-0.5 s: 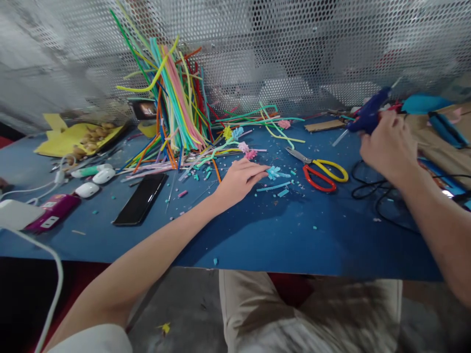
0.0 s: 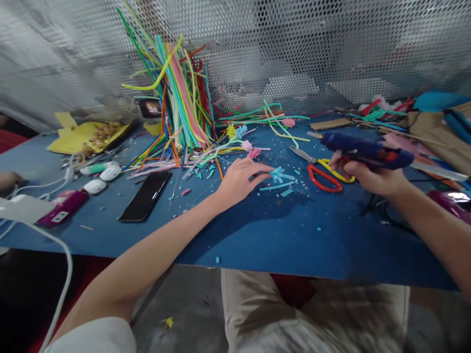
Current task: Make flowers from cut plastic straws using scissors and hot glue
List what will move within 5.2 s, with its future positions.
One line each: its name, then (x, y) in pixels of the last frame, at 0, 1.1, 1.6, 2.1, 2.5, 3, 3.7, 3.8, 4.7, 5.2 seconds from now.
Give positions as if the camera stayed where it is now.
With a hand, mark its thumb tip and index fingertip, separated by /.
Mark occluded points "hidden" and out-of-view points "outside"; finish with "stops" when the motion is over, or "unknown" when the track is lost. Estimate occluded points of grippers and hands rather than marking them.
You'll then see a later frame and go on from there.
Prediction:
light blue straw flower on a thin stem: (277, 175) (278, 176) (279, 176) (278, 175) (274, 169) (274, 164) (276, 166) (276, 166) (280, 176) (283, 178)
dark blue hot glue gun: hidden (334, 185) (344, 154) (349, 139) (352, 131) (352, 155) stops
short light blue straw piece: (287, 192) (287, 192) (287, 192) (287, 192) (287, 192) (287, 192) (283, 195) (284, 194) (305, 167) (298, 182)
left hand: (270, 176)/(273, 172) (269, 176)/(270, 172) (269, 176)/(271, 174) (268, 176)/(270, 173) (265, 169)/(264, 167) (268, 171)/(266, 170) (273, 173)/(271, 179) (274, 174)/(270, 179) (273, 181)/(277, 176) (275, 183)/(277, 177)

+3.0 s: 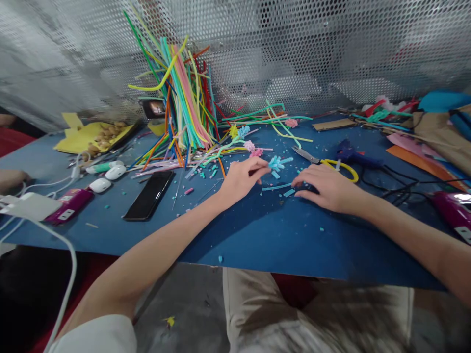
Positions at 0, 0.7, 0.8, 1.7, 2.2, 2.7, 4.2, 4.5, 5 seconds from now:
light blue straw flower on a thin stem: (277, 164) (279, 166) (279, 166) (283, 176) (286, 178) (287, 178) (292, 184) stops
short light blue straw piece: (289, 193) (286, 194) (287, 193) (307, 167) (301, 181) (301, 181) (301, 188) stops
left hand: (270, 171)/(269, 170) (276, 173)/(274, 179) (277, 174)/(273, 179) (276, 181)/(280, 176) (278, 183)/(279, 177) (277, 183)/(279, 177) (280, 189)/(285, 181) stops
right hand: (299, 193)/(299, 188) (292, 193)/(293, 194) (293, 191)/(294, 194) (317, 171)/(317, 171) (312, 186)/(312, 185) (311, 187)/(311, 185) (305, 190)/(312, 190) stops

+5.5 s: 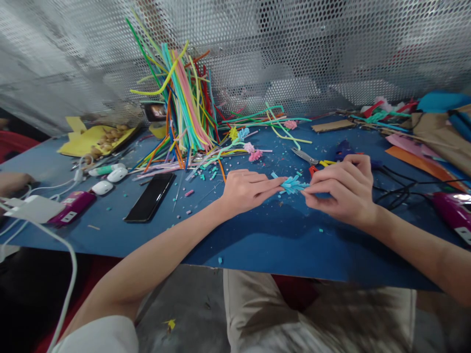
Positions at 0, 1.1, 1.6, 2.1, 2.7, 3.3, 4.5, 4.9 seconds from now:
right hand: (307, 188)/(312, 191) (304, 183)/(303, 179) (303, 183)/(304, 180) (310, 179)/(303, 174) (317, 186)/(316, 187) (312, 189)/(310, 192) (309, 184)/(305, 184) (308, 185)/(305, 183)

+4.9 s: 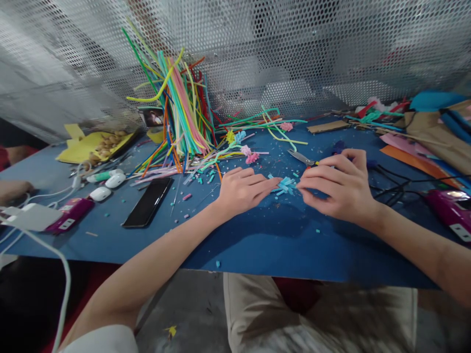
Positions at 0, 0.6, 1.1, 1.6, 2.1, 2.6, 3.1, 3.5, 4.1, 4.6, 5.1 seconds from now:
light blue straw flower on a thin stem: (287, 185) (287, 188) (285, 182) (285, 183) (283, 182) (280, 178) stops
dark blue hot glue gun: (341, 149) (341, 149) (341, 149) (341, 149) (349, 146) (352, 143) (338, 181) (331, 184) (331, 183) stops
left hand: (273, 188)/(281, 181) (276, 190)/(278, 184) (272, 185)/(273, 180) (275, 188)/(277, 183) (274, 186)/(275, 181) (271, 181)/(273, 177) stops
right hand: (303, 187)/(300, 185) (303, 186)/(300, 185) (302, 187)/(303, 182) (337, 150)/(337, 148) (349, 152)/(360, 141) (335, 156)/(342, 148) (326, 194)/(328, 186) (322, 196)/(322, 184) (321, 196)/(323, 183) stops

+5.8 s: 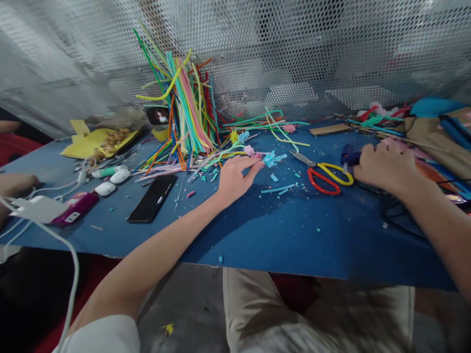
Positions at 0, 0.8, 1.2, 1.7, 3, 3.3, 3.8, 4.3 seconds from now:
light blue straw flower on a thin stem: (271, 159) (276, 165) (278, 169) (281, 172) (288, 176) stops
short light blue straw piece: (283, 192) (282, 195) (292, 170) (302, 171) (294, 176) (293, 177) hidden hidden
left hand: (263, 165)/(263, 165) (269, 171)/(269, 168) (268, 173)/(271, 167) (272, 175)/(272, 174) (276, 181)/(275, 179) stops
right hand: (357, 163)/(368, 154) (287, 192)/(289, 193) (313, 172)/(302, 171) (318, 171)/(309, 169) (304, 186)/(298, 183) (302, 188)/(296, 183) (305, 186)/(300, 173) (305, 182)/(301, 178)

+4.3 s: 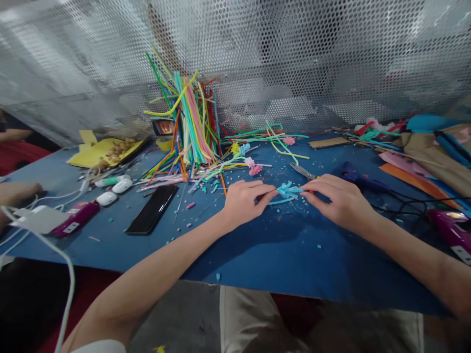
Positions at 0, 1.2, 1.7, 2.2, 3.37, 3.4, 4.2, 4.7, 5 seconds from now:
right hand: (306, 197)/(302, 192) (303, 200)/(299, 200) stops

